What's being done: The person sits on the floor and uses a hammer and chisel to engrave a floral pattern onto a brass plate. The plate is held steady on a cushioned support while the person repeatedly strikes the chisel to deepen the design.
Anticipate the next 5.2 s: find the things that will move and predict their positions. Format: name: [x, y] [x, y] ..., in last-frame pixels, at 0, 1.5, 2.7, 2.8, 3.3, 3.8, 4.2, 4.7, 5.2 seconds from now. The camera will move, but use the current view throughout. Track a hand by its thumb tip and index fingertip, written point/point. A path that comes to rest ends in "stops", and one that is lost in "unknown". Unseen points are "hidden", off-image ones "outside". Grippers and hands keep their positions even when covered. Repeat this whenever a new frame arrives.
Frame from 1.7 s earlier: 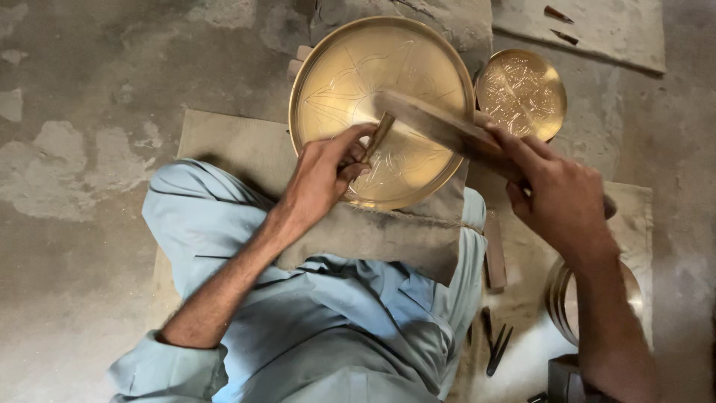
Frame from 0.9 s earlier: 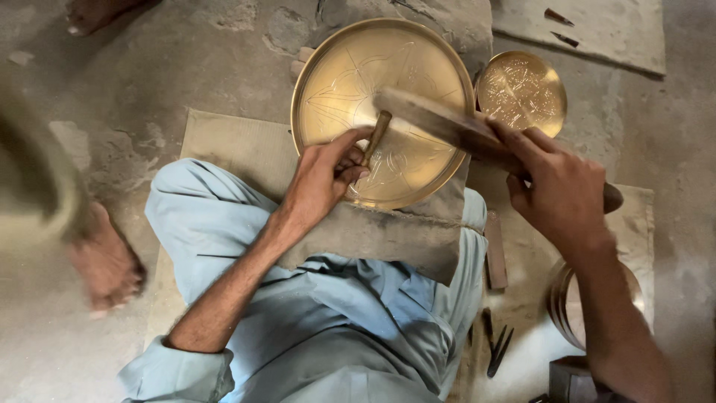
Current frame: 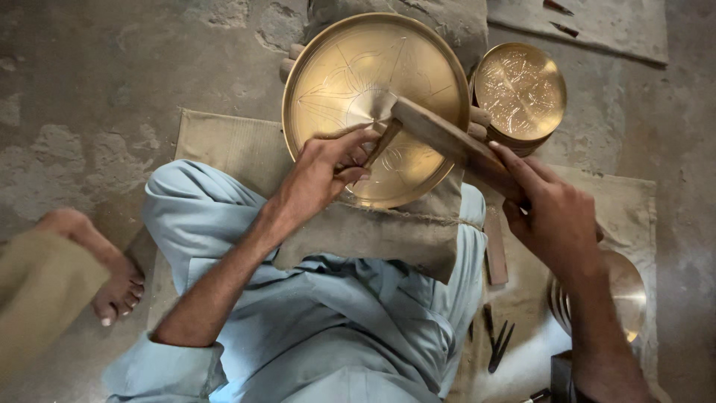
long dark wooden mallet stick: [489, 165] [492, 221] [490, 167] [500, 151] [512, 154] [509, 112] [487, 124] [493, 140] [488, 130]
small engraving chisel: [381, 143] [380, 142] [383, 144] [385, 144] [391, 157] [367, 130] [358, 128] [362, 129] [365, 130]
left hand: [368, 174]/[379, 130] [363, 164]/[385, 126] [363, 167]/[383, 126] [365, 170]/[387, 129] [366, 172]/[395, 142] [361, 160]/[369, 119] [352, 160]/[357, 117] [362, 162]/[363, 119] [361, 160]/[365, 121]
right hand: [510, 206]/[499, 148] [475, 257]/[504, 217] [510, 204]/[505, 147] [509, 194]/[526, 140] [497, 201]/[530, 152] [499, 165]/[522, 109] [500, 151]/[484, 97] [509, 169]/[491, 114] [506, 161]/[486, 102]

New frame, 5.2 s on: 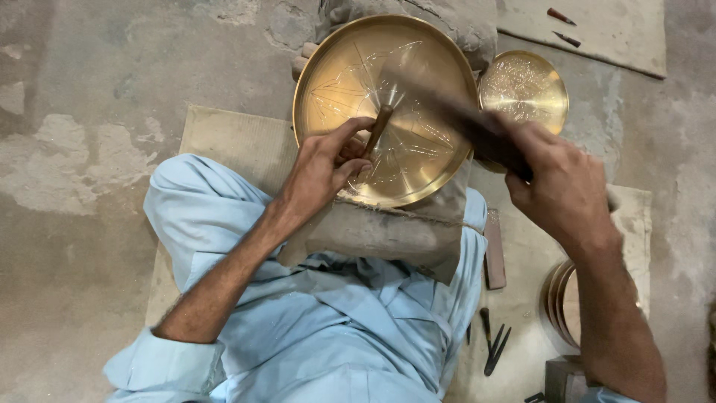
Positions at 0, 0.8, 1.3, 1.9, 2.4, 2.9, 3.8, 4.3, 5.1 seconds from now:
long dark wooden mallet stick: [497, 139] [491, 152] [605, 148] [514, 140] [524, 146] [545, 190] [505, 114] [501, 118] [528, 106]
small engraving chisel: [376, 133] [385, 139] [368, 96] [398, 136] [402, 138] [409, 161] [378, 120] [382, 122] [385, 119]
left hand: [370, 163]/[376, 125] [369, 168]/[385, 122] [364, 128]/[366, 80] [376, 154]/[400, 116] [378, 158]/[406, 121] [381, 166]/[417, 148] [371, 148]/[374, 109] [370, 147]/[380, 108] [375, 147]/[385, 104]
right hand: [513, 170]/[496, 111] [514, 187]/[496, 131] [513, 210]/[562, 161] [501, 189]/[537, 143] [508, 190]/[548, 138] [503, 205]/[539, 190] [527, 149]/[522, 87] [519, 152]/[515, 84] [525, 159]/[546, 98]

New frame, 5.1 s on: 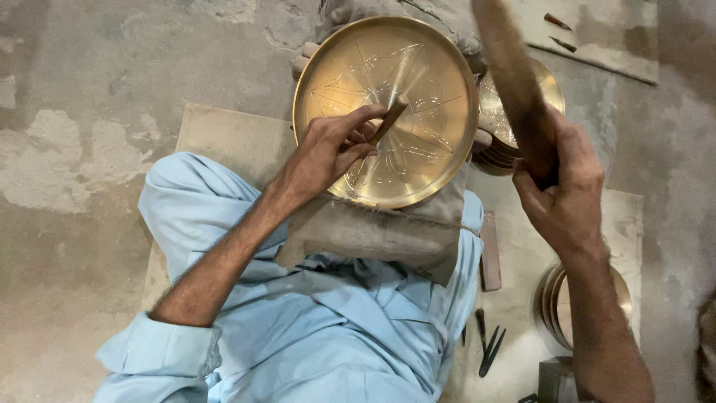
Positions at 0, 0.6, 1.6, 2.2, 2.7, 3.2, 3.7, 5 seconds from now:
long dark wooden mallet stick: [528, 112] [499, 148] [480, 194] [534, 123] [495, 101] [511, 109] [503, 129] [508, 149]
small engraving chisel: [386, 122] [386, 130] [404, 154] [357, 121] [357, 122] [366, 123] [384, 124] [368, 116]
left hand: [375, 149]/[386, 107] [375, 153]/[388, 111] [378, 167]/[409, 146] [366, 147]/[352, 108] [369, 148]/[350, 109] [374, 151]/[363, 113] [378, 152]/[383, 113] [370, 147]/[365, 104]
right hand: [523, 165]/[546, 105] [519, 181]/[506, 124] [492, 227]/[502, 189] [458, 187]/[475, 154] [507, 129]/[500, 64] [523, 134]/[495, 78] [517, 155]/[511, 99] [526, 181]/[516, 123]

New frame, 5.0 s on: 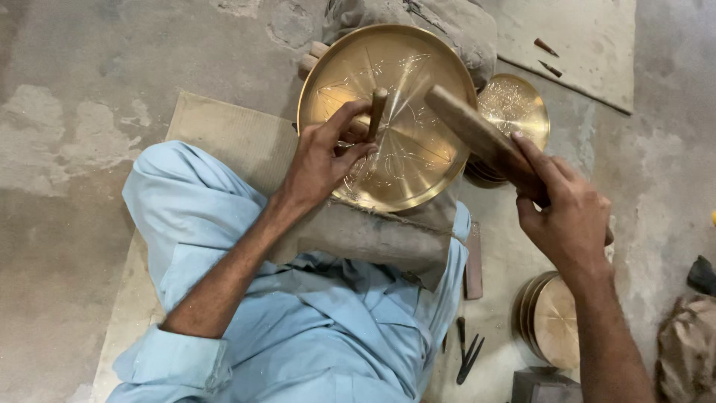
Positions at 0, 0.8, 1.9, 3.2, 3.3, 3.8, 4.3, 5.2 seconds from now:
long dark wooden mallet stick: [509, 160] [517, 124] [518, 111] [502, 110] [495, 98] [504, 104] [508, 102] [530, 129]
small engraving chisel: [376, 116] [386, 122] [380, 123] [356, 134] [350, 133] [338, 146] [344, 138] [385, 125]
left hand: [375, 147]/[374, 104] [376, 148]/[385, 104] [374, 150]/[380, 112] [360, 154]/[348, 119] [360, 155]/[345, 122] [359, 157]/[322, 126] [362, 155]/[339, 125] [377, 154]/[386, 108]
right hand: [523, 192]/[519, 136] [532, 163]/[539, 110] [532, 149]/[538, 87] [499, 125]/[467, 60] [499, 115]/[457, 63] [479, 114]/[425, 69] [487, 103]/[437, 64] [452, 195]/[468, 171]

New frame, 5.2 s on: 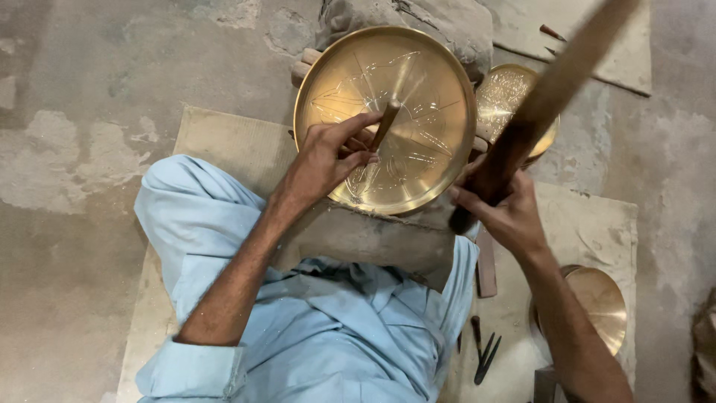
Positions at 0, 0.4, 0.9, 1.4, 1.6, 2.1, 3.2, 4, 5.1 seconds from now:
long dark wooden mallet stick: [529, 123] [496, 125] [495, 123] [496, 127] [515, 97] [521, 97] [498, 123] [426, 81] [462, 92]
small engraving chisel: [383, 128] [382, 127] [385, 127] [384, 130] [383, 131] [384, 130] [375, 132] [336, 148] [335, 156]
left hand: [377, 157]/[383, 111] [375, 157]/[384, 112] [373, 153]/[386, 112] [373, 156]/[382, 116] [369, 156]/[381, 115] [370, 157]/[384, 115] [366, 160]/[369, 119] [354, 164]/[329, 144] [355, 165]/[324, 142]
right hand: [454, 194]/[469, 169] [493, 169]/[513, 114] [512, 157]/[519, 95] [512, 157]/[516, 94] [509, 152]/[513, 96] [513, 154]/[519, 101] [524, 151]/[504, 92] [459, 124]/[404, 51] [450, 110]/[400, 65]

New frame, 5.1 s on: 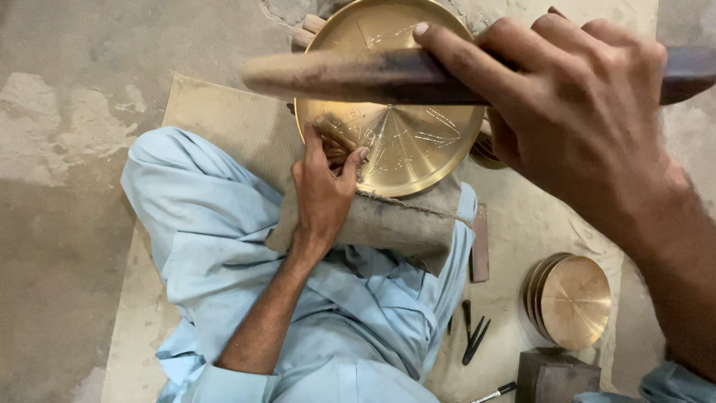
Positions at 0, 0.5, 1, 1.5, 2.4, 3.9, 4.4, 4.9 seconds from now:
long dark wooden mallet stick: [498, 76] [506, 74] [520, 93] [508, 105] [483, 182] [542, 94] [517, 134] [505, 157]
small engraving chisel: [339, 138] [341, 133] [358, 121] [384, 116] [416, 150] [388, 111] [406, 123] [390, 110]
left hand: [361, 149]/[327, 121] [363, 149]/[332, 117] [372, 146]/[354, 115] [379, 148]/[379, 105] [387, 156]/[418, 136] [380, 142]/[388, 101] [387, 151]/[409, 110] [377, 137]/[393, 97]
right hand: [478, 95]/[431, 39] [478, 110]/[438, 40] [518, 104]/[484, 51] [521, 126]/[511, 66] [493, 227]/[506, 183] [534, 145]/[540, 71] [516, 180]/[535, 116] [524, 201]/[527, 143]

